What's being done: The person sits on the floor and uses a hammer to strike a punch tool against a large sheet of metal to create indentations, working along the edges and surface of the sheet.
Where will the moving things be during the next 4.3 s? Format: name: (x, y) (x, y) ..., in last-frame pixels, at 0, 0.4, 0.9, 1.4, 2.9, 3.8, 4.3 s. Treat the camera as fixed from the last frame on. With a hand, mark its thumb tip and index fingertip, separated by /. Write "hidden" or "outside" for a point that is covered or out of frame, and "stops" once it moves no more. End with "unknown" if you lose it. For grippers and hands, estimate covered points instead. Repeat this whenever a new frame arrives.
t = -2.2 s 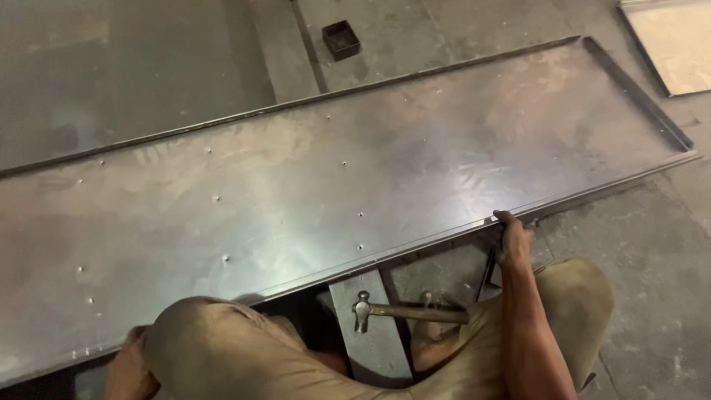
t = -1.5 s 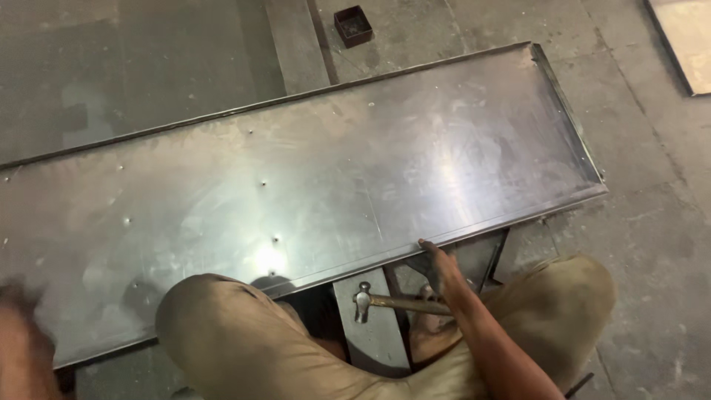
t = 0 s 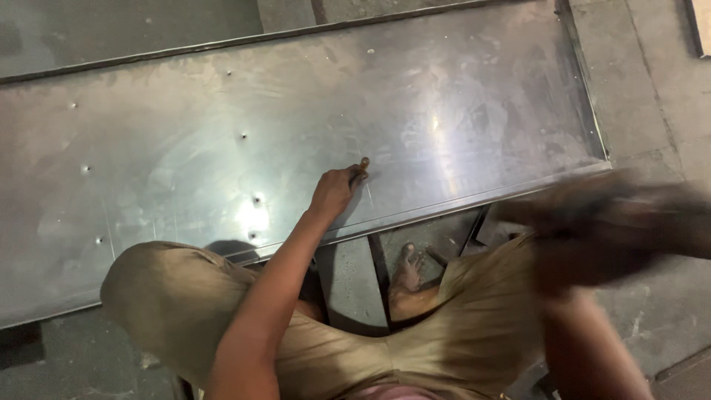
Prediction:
ball-peen hammer with wooden handle: (655, 222) (670, 155) (470, 182) (401, 190) (450, 104) (464, 29) (444, 44)
small brass-colored punch: (362, 168) (361, 172) (363, 174) (362, 175) (336, 95) (346, 101) (346, 105)
left hand: (363, 176)/(360, 172) (364, 177)/(361, 175) (364, 179)/(363, 175) (363, 180)/(361, 174) (343, 104)/(340, 107) (348, 106)/(345, 107) (349, 107)/(345, 107)
right hand: (570, 198)/(540, 197) (530, 192)/(538, 182) (446, 196)/(466, 196) (412, 211)/(423, 206) (436, 134)/(451, 144) (458, 101)/(472, 93) (434, 92)/(449, 84)

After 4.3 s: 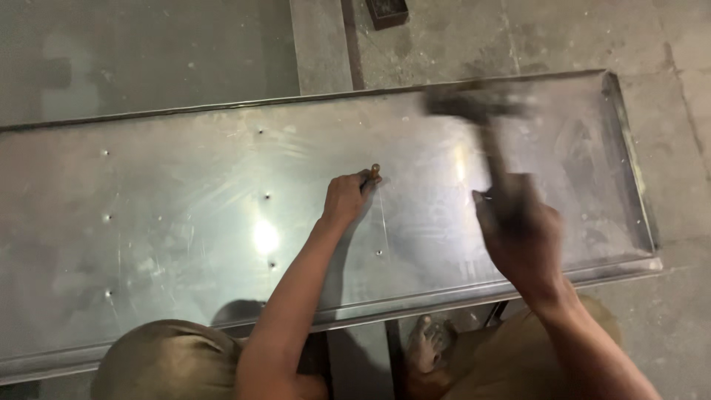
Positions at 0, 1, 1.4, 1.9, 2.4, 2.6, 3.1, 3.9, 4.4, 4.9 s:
ball-peen hammer with wooden handle: (491, 150) (479, 191) (470, 202) (417, 231) (640, 77) (605, 77) (607, 115) (441, 84) (505, 199) (629, 274)
small brass-colored punch: (374, 174) (382, 170) (357, 141) (356, 99) (360, 101) (365, 101) (366, 105) (363, 109) (375, 104) (367, 92)
left hand: (377, 178)/(374, 176) (373, 176)/(369, 171) (357, 142)/(358, 138) (364, 107)/(359, 105) (366, 112)/(361, 114) (367, 112)/(362, 110) (366, 115)/(364, 112) (358, 126)/(358, 111) (366, 105)/(359, 110) (368, 81)/(367, 76)
right hand: (476, 203)/(493, 196) (474, 231)/(491, 228) (472, 239)/(488, 234) (428, 266)/(439, 258) (536, 144)/(535, 159) (490, 109)/(507, 100) (437, 125)/(448, 117) (430, 137)/(445, 132) (491, 241)/(503, 240) (585, 273)/(600, 275)

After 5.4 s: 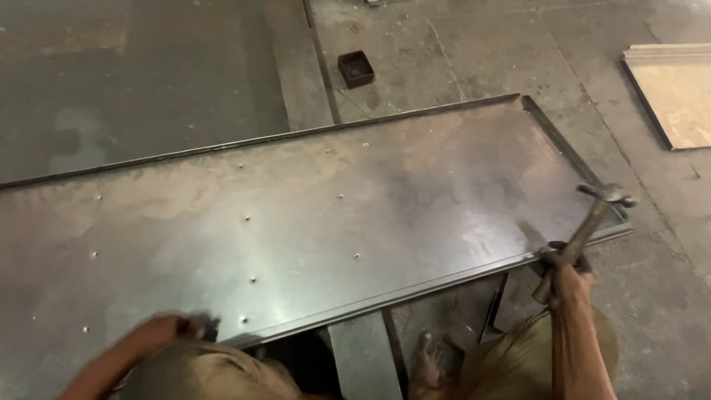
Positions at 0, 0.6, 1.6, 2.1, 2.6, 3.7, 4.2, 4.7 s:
large steel sheet with folded edges: (300, 236) (238, 240) (272, 234) stops
ball-peen hammer with wooden handle: (580, 237) (429, 269) (436, 269) (476, 253) (424, 261) (424, 263) (436, 243) (432, 237)
small brass-colored punch: hidden hidden (345, 237) (370, 234) (378, 243) (376, 246) (374, 241) (378, 247)
left hand: (203, 332)/(191, 335) (59, 340)/(45, 358) (356, 242)/(354, 241) (374, 246)/(375, 243) (379, 249)/(374, 244) (379, 251)/(375, 247) (386, 245)/(378, 242) (376, 249)/(373, 245)
right hand: (546, 251)/(552, 246) (413, 293)/(418, 287) (425, 298)/(433, 285) (473, 296)/(490, 287) (448, 283)/(455, 270) (445, 293)/(453, 283) (444, 279)/(454, 265) (438, 270)/(445, 263)

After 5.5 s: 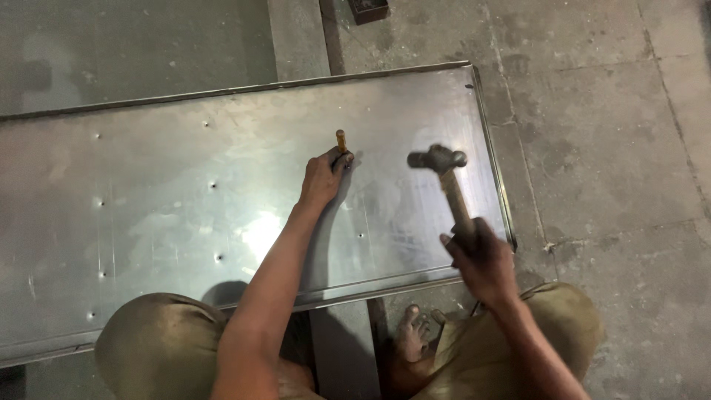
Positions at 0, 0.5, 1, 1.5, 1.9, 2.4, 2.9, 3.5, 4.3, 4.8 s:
ball-peen hammer with wooden handle: (453, 198) (637, 204) (636, 222) (461, 155) (407, 208) (419, 191) (420, 193) (430, 195) (549, 91) (542, 48)
small brass-colored punch: (341, 142) (350, 148) (356, 156) (354, 158) (353, 145) (341, 169) (334, 129) (324, 76) (330, 85) (337, 88)
left hand: (348, 156)/(348, 156) (352, 160)/(351, 156) (355, 165)/(354, 163) (357, 165)/(353, 166) (362, 152)/(354, 151) (353, 173)/(346, 168) (353, 144)/(343, 141) (329, 76)/(322, 70) (336, 96)/(332, 96) (337, 99)/(334, 97)
right hand: (443, 237)/(456, 234) (623, 193)/(618, 173) (544, 195)/(555, 183) (424, 183)/(432, 183) (420, 248)/(428, 240) (428, 234)/(436, 218) (424, 234)/(433, 225) (425, 229)/(439, 228) (525, 78)/(511, 111) (497, 52)/(516, 36)

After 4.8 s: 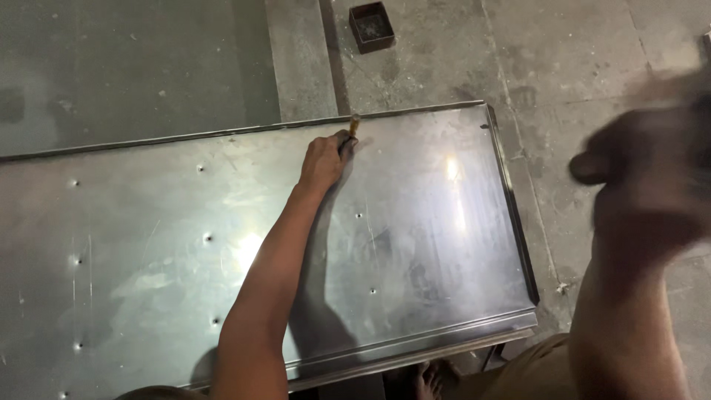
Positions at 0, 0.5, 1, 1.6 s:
large steel sheet with folded edges: (269, 253) (269, 253) (269, 253) (284, 247)
ball-peen hammer with wooden handle: (661, 139) (620, 92) (437, 113) (558, 228)
small brass-colored punch: (353, 128) (355, 130) (351, 129) (339, 134)
right hand: (595, 136)/(618, 117) (491, 149)/(509, 147) (426, 164)/(438, 158) (533, 245)/(536, 243)

